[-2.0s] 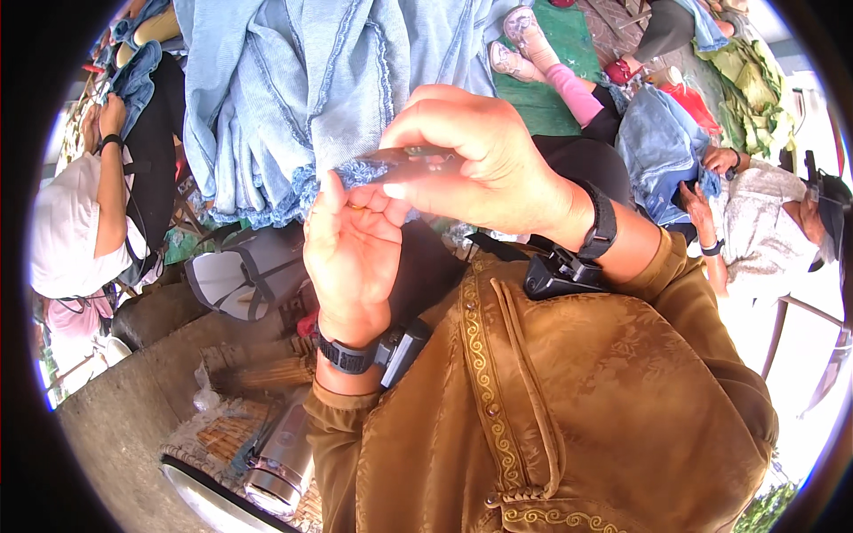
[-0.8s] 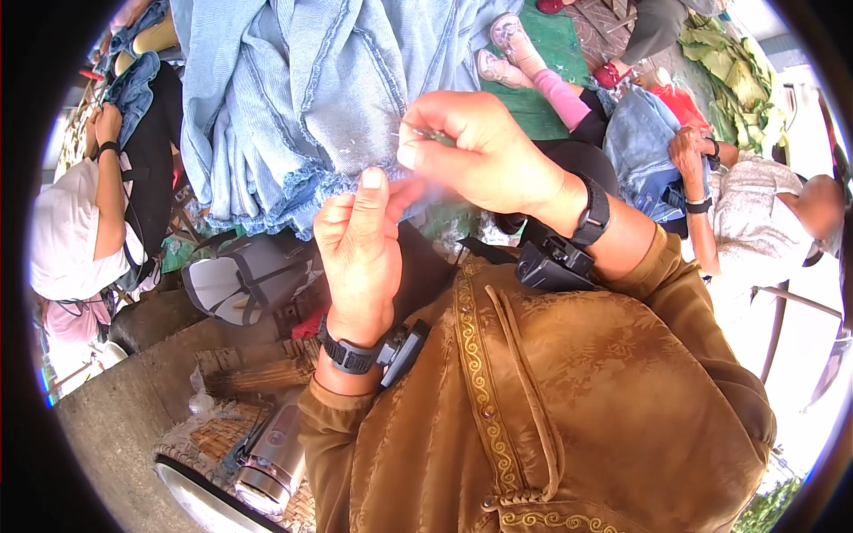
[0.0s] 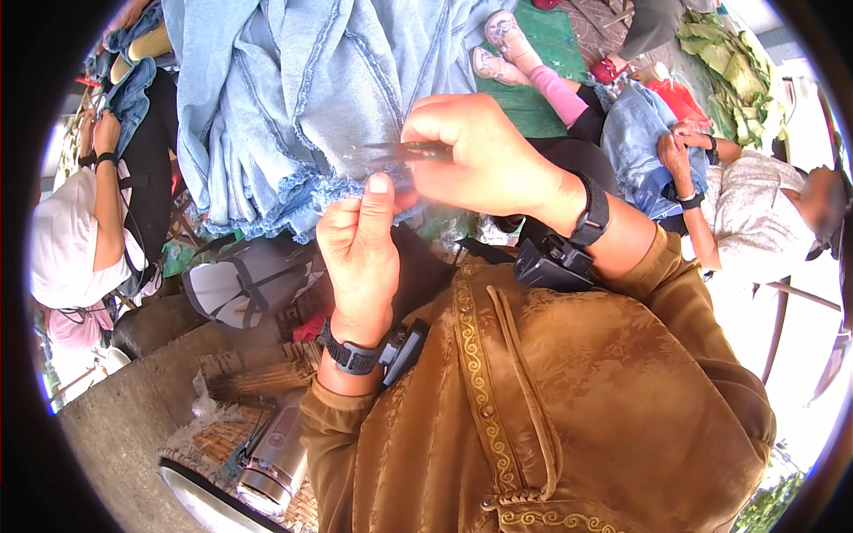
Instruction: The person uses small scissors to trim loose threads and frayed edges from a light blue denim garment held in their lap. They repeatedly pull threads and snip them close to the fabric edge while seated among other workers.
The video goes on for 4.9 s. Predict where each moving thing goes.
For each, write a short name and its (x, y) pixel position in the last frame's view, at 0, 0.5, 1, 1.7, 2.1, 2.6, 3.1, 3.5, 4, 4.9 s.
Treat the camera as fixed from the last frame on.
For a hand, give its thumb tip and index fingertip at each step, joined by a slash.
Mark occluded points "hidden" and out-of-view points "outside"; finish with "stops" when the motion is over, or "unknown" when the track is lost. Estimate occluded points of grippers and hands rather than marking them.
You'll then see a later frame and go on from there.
small thread snips: (413, 151) (388, 172) (397, 133) (408, 161) (428, 170) (434, 158) (426, 161) (438, 137) (413, 137) (394, 119)
light blue frayed-hem jeans: (349, 96) (340, 99) (340, 94) (321, 54) (336, 53) (337, 47) (334, 44) (332, 45) (314, 33) (350, 57)
left hand: (376, 183)/(389, 192) (371, 186)/(393, 191) (371, 188)/(375, 201) (393, 187)/(384, 163) (416, 185)/(408, 161) (415, 180)/(414, 166) (410, 180)/(405, 173) (404, 173)/(398, 167) (340, 151)/(346, 145) (359, 167)/(351, 141)
right hand: (416, 165)/(414, 154) (417, 173)/(408, 158) (404, 171)/(406, 176) (408, 178)/(410, 164) (440, 173)/(443, 161) (437, 168)/(439, 156) (430, 170)/(429, 158) (425, 158)/(428, 154) (395, 160)/(403, 152) (380, 147)/(382, 129)

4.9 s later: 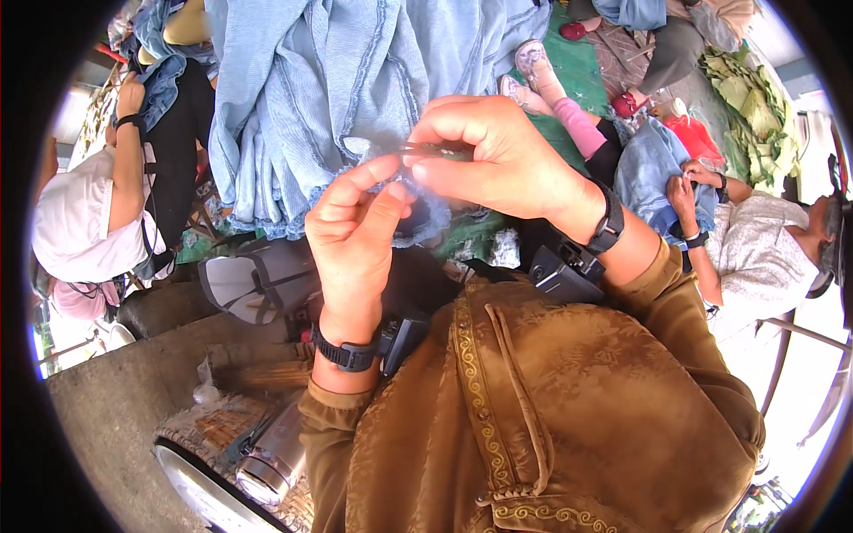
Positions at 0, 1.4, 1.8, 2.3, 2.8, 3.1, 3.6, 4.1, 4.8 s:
small thread snips: (433, 151) (424, 166) (432, 155) (430, 157) (403, 156) (385, 167) (375, 175) (380, 194) (394, 232)
light blue frayed-hem jeans: (397, 87) (385, 95) (383, 99) (384, 103) (373, 99) (372, 100) (376, 122) (363, 146) (359, 157)
left hand: (396, 189)/(391, 163) (419, 198)/(409, 173) (420, 196)/(411, 180) (420, 200)/(417, 191) (335, 203)/(340, 195) (340, 205)/(344, 200) (359, 218)/(345, 207) (361, 232)/(360, 226) (367, 241)/(371, 240)
right hand: (419, 175)/(421, 157) (429, 185)/(435, 170) (432, 187)/(442, 191) (424, 192)/(435, 197) (395, 187)/(392, 150) (403, 194)/(405, 164) (373, 189)/(372, 200) (386, 194)/(393, 217) (386, 232)/(409, 253)

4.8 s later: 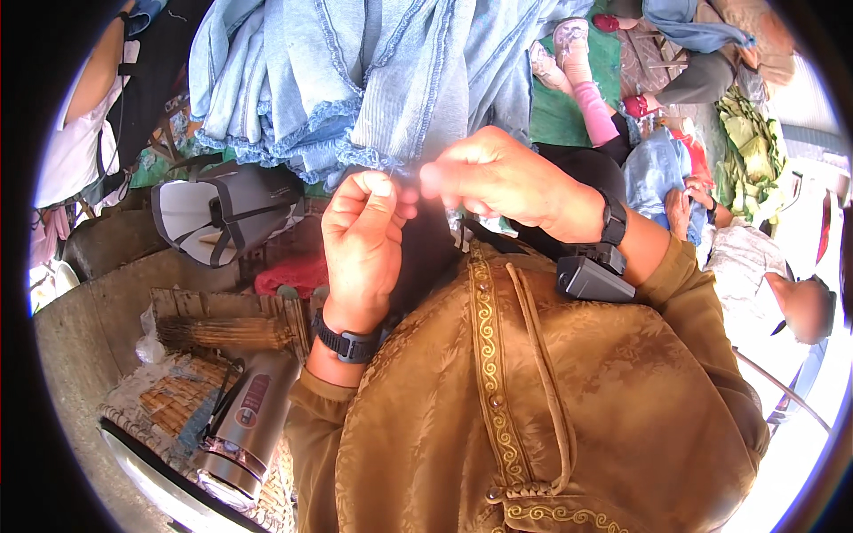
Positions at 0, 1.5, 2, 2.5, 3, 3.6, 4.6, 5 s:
small thread snips: (429, 176) (448, 141) (454, 146) (510, 123) (460, 142) (469, 108) (451, 132) (442, 129)
light blue frayed-hem jeans: (404, 73) (435, 56) (442, 55) (449, 59) (453, 58) (441, 55) (435, 59) (432, 60)
left hand: (384, 181)/(389, 181) (396, 153)/(405, 143) (413, 140)/(410, 153) (414, 148)/(419, 154) (416, 153)/(420, 158) (428, 160)/(424, 138) (418, 159)/(418, 138) (421, 163)/(424, 147)
right hand: (424, 175)/(438, 205) (446, 158)/(443, 130) (452, 161)/(455, 139) (486, 146)/(487, 160) (459, 154)/(465, 141) (457, 132)/(461, 145) (446, 145)/(448, 132) (443, 141)/(449, 135)

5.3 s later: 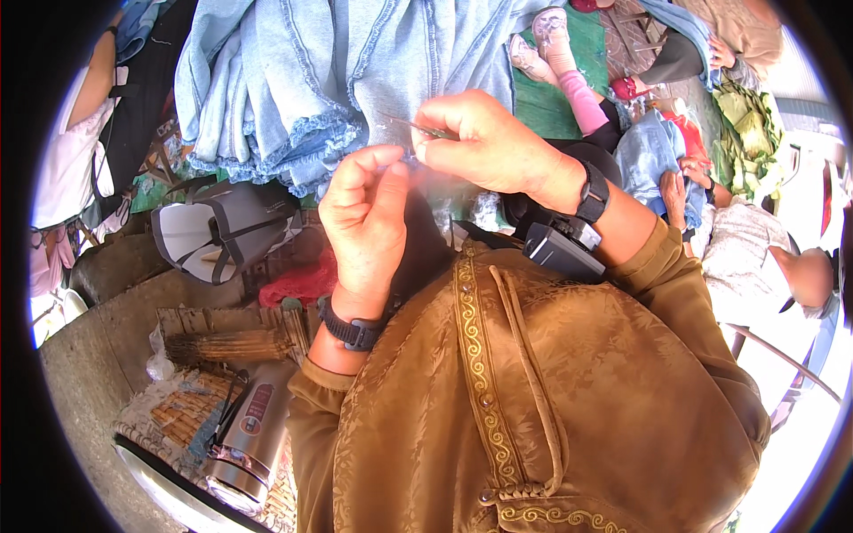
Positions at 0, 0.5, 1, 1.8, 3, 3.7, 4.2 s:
small thread snips: (424, 129) (412, 125) (415, 141) (395, 144) (391, 148) (396, 153) (416, 143)
left hand: (397, 167)/(395, 150) (407, 169)/(405, 155) (379, 170)/(371, 153) (381, 172)/(379, 156) (371, 166)/(367, 153) (393, 178)/(390, 171) (384, 174)/(386, 170)
right hand: (419, 148)/(427, 147) (409, 148)/(414, 153) (402, 172)/(412, 155) (394, 160)/(401, 156) (379, 168)/(395, 164) (397, 173)/(402, 160) (429, 160)/(424, 136)

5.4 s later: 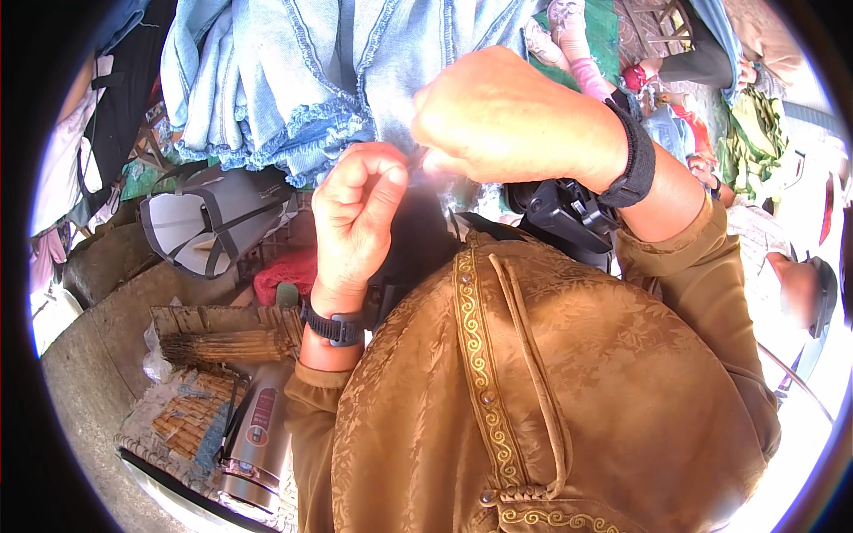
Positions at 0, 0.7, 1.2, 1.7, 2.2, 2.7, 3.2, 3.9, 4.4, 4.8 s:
small thread snips: hidden hidden hidden hidden hidden (492, 99) (488, 135) (511, 114) (438, 97) (513, 129)
light blue frayed-hem jeans: (404, 60) (413, 55) (413, 52) (405, 54) (403, 55) (432, 73) (452, 54) (451, 46) (412, 42) (454, 52)
left hand: (401, 172)/(401, 175) (397, 170)/(397, 175) (397, 171)/(397, 174) (392, 170)/(394, 172) (391, 171)/(394, 176) (449, 223)/(436, 208) (415, 152)/(427, 163) (358, 161)/(398, 168) (365, 169)/(368, 172) (382, 134)/(388, 159)
right hand: (444, 155)/(456, 134) (450, 155)/(464, 131) (450, 153)/(471, 130) (443, 151)/(460, 128) (437, 155)/(458, 129) (479, 98)/(474, 103) (472, 153)/(465, 131) (495, 131)/(485, 118) (392, 124)/(406, 126) (488, 130)/(485, 145)

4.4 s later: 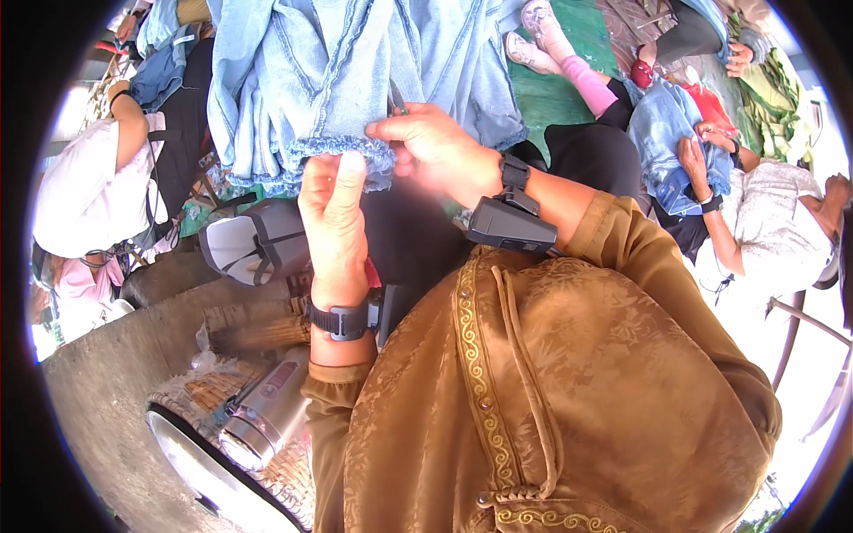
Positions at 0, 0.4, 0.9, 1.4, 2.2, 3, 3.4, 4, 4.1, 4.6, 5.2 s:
small thread snips: (397, 104) (457, 112) (454, 125) (477, 94) (427, 92) (412, 64) (407, 53) (402, 21) (404, 18) (394, 48) outside
light blue frayed-hem jeans: (363, 69) (384, 67) (385, 67) (385, 68) (361, 90) (401, 32) (389, 56) (372, 61) (371, 59) (369, 65) (391, 57)
left hand: (342, 156)/(351, 162) (350, 131)/(358, 148) (374, 140)/(384, 146) (344, 145)/(358, 147) (302, 165)/(323, 148) (318, 153)/(323, 155) (297, 165)/(306, 160) (395, 168)/(375, 159) (394, 161)/(361, 150) (333, 126)/(345, 126) (393, 165)/(370, 155)
right hand: (367, 129)/(379, 130) (436, 116)/(442, 131) (435, 137)/(442, 134) (449, 112)/(454, 121) (400, 118)/(394, 93) (454, 60)/(455, 49) (415, 74)/(413, 60) (380, 55)/(406, 51) (379, 53)/(404, 50) (386, 78)/(396, 67) (425, 5)/(425, 7)

